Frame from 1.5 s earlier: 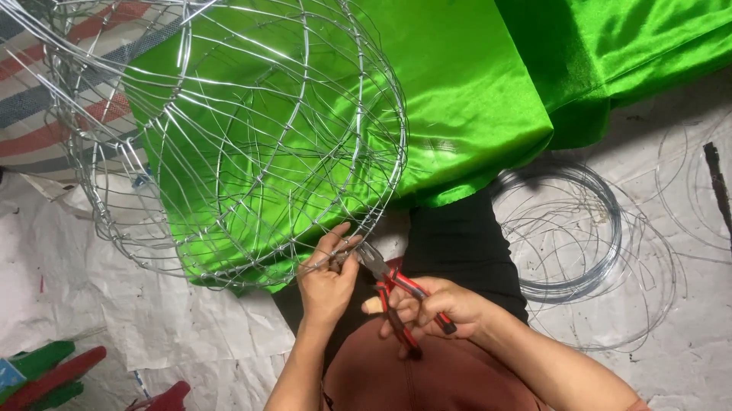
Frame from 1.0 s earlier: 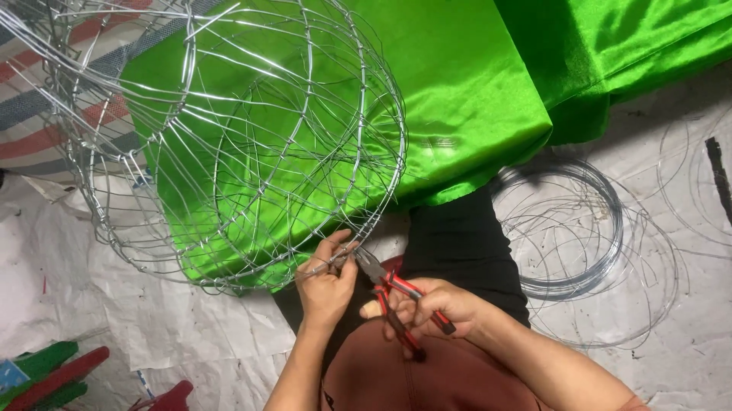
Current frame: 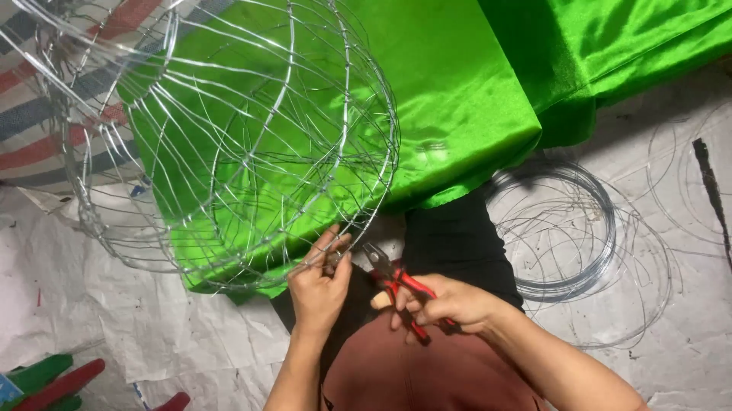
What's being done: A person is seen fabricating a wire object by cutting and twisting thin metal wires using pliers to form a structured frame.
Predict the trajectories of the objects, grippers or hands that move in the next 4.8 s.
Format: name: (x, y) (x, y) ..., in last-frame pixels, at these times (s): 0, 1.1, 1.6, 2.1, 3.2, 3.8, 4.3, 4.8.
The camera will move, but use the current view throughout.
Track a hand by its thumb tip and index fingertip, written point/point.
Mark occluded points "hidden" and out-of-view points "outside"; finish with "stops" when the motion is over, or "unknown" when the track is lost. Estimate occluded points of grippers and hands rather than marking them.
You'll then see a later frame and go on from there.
round silver wire frame: (229, 137) (210, 125) (214, 123) (229, 121) (255, 142) (233, 161) (109, 80) (218, 40)
red and black pliers: (403, 285) (398, 269) (432, 234) (461, 98) (452, 108) stops
left hand: (346, 253)/(335, 228) (331, 240)/(311, 227) (334, 245)/(318, 233) (330, 257)/(330, 224) (364, 295)/(331, 261) (122, 259)/(109, 227) (16, 235)/outside (148, 153)/(100, 138)
right hand: (421, 324)/(406, 316) (417, 312)/(387, 293) (432, 271)/(419, 247) (449, 128)/(464, 104) (377, 271)/(369, 264) (384, 129)/(387, 89) (306, 65)/outside (342, 34)/outside

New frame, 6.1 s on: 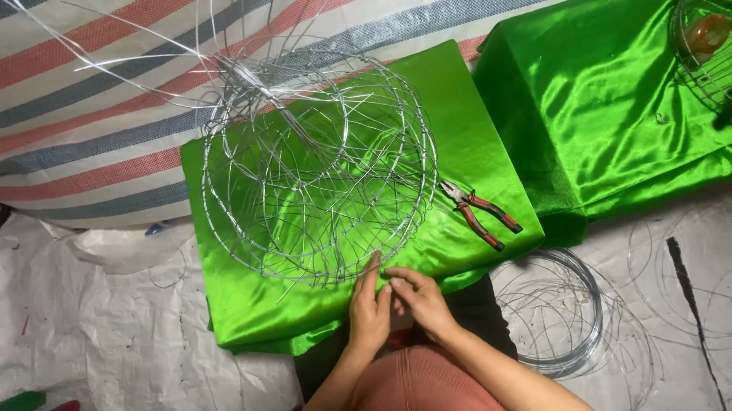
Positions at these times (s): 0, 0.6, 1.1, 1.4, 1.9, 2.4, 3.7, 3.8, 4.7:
red and black pliers: (474, 210) (474, 210) (474, 210) (474, 210) (474, 208) (485, 205) (407, 314) (409, 312) (416, 305)
left hand: (387, 285)/(378, 254) (384, 277)/(382, 252) (385, 267)/(384, 263) (386, 263)/(386, 261) (393, 278)/(382, 250) (387, 282)/(386, 251) (378, 268)/(383, 254) (370, 267)/(378, 251) (376, 278)/(371, 253)
right hand: (393, 281)/(383, 273) (386, 273)/(384, 268) (392, 281)/(386, 267) (399, 276)/(389, 267) (460, 225)/(469, 219) (478, 210)/(492, 208) (409, 338)/(399, 321) (405, 335)/(401, 321) (424, 339)/(413, 314)

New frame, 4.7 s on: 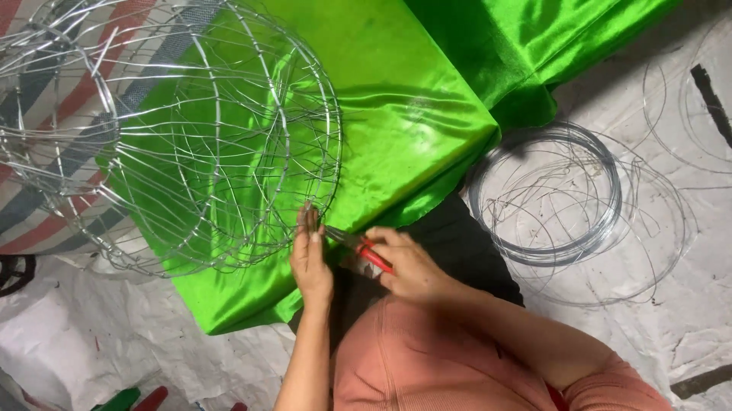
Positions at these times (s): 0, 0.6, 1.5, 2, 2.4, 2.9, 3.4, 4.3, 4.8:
round silver wire frame: (183, 137) (184, 141) (182, 137) (182, 137) (182, 137) (182, 137) (195, 144) (193, 154) (181, 171)
red and black pliers: (364, 249) (348, 236) (420, 161) (422, 145) (417, 128) (415, 136) stops
left hand: (315, 234)/(302, 209) (310, 222)/(323, 223) (290, 279)/(281, 268) (263, 238)/(248, 223) (163, 296)/(104, 307) (314, 285)/(294, 272) (314, 255)/(287, 235) (321, 247)/(299, 228) (293, 269)/(269, 259)
right hand: (381, 281)/(365, 258) (365, 237)/(367, 237) (423, 194)/(425, 165) (423, 178)/(429, 153) (417, 155)/(427, 128) (361, 237)/(355, 224) (333, 194)/(337, 182) (326, 202)/(328, 195) (326, 218)/(332, 202)

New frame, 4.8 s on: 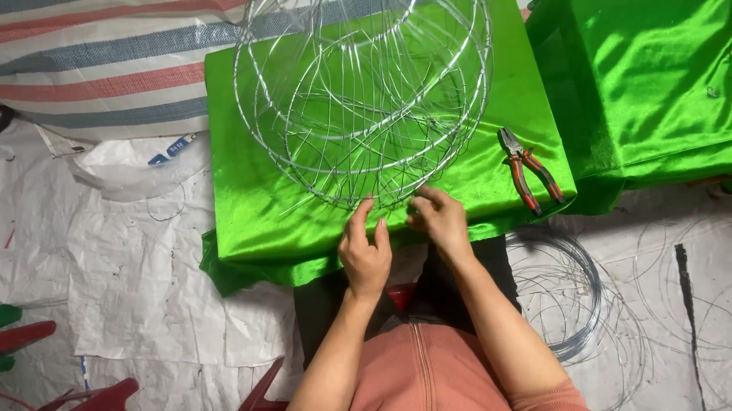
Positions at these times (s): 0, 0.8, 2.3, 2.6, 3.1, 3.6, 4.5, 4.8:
left hand: (380, 221)/(371, 200) (396, 218)/(386, 189) (398, 224)/(374, 184) (418, 223)/(378, 179) (412, 206)/(390, 160) (403, 207)/(398, 160) (395, 198)/(390, 152) (393, 212)/(392, 185)
right hand: (412, 198)/(417, 191) (411, 195)/(414, 204) (436, 166)/(430, 159) (409, 172)/(425, 150) (405, 166)/(420, 164) (409, 168)/(422, 159) (426, 147)/(442, 141) (438, 148)/(443, 139)

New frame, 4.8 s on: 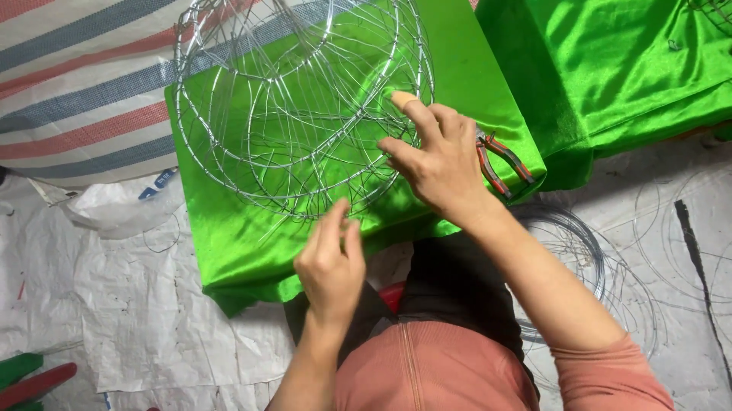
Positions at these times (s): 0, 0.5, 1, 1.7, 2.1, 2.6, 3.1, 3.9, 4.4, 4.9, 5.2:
round silver wire frame: (304, 97) (306, 85) (307, 92) (313, 90) (312, 92) (311, 84) stops
left hand: (351, 222)/(344, 197) (408, 218)/(343, 180) (419, 214)/(345, 184) (428, 206)/(356, 168) (388, 212)/(341, 183) (329, 175)/(318, 153) (329, 164)/(315, 142) (327, 156)/(312, 146) (359, 208)/(338, 188) (355, 187)/(344, 176) (354, 182)/(345, 172)
right hand: (383, 153)/(386, 144) (408, 139)/(397, 136) (408, 157)/(391, 150) (409, 148)/(405, 154) (427, 159)/(409, 160) (385, 166)/(389, 152) (337, 133)/(353, 106) (363, 139)/(380, 106) (371, 184)/(388, 159) (362, 176)/(384, 173) (370, 163)/(384, 169)

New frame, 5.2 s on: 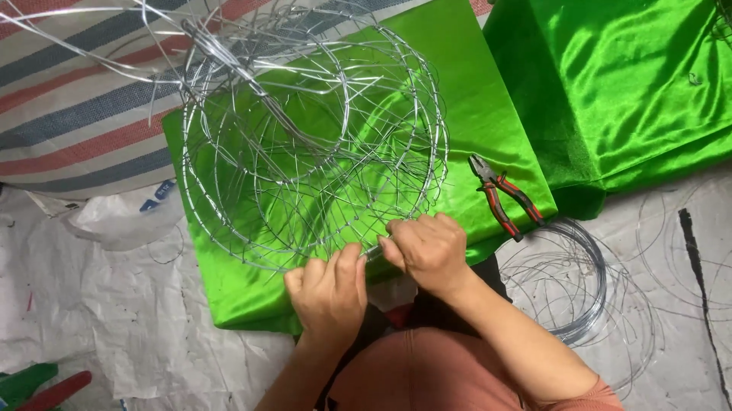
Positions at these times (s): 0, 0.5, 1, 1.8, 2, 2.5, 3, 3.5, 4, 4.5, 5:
round silver wire frame: (312, 139) (312, 136) (312, 151) (317, 147) (310, 149) (312, 144) (304, 155) (310, 153) (314, 155) stops
left hand: (364, 255)/(355, 244) (363, 256)/(353, 241) (340, 314)/(338, 292) (365, 274)/(351, 250) (366, 271)/(363, 250) (346, 284)/(340, 269) (351, 273)/(335, 255) (360, 263)/(352, 258) stops
right hand: (381, 236)/(394, 234) (415, 259)/(413, 254) (396, 271)/(388, 270) (379, 235)/(381, 233) (377, 235)/(380, 235) (379, 236)/(381, 238) (383, 233)/(380, 237) (383, 234)/(381, 240) (378, 257)/(375, 245) (369, 255)/(367, 251) (364, 259)/(362, 245)

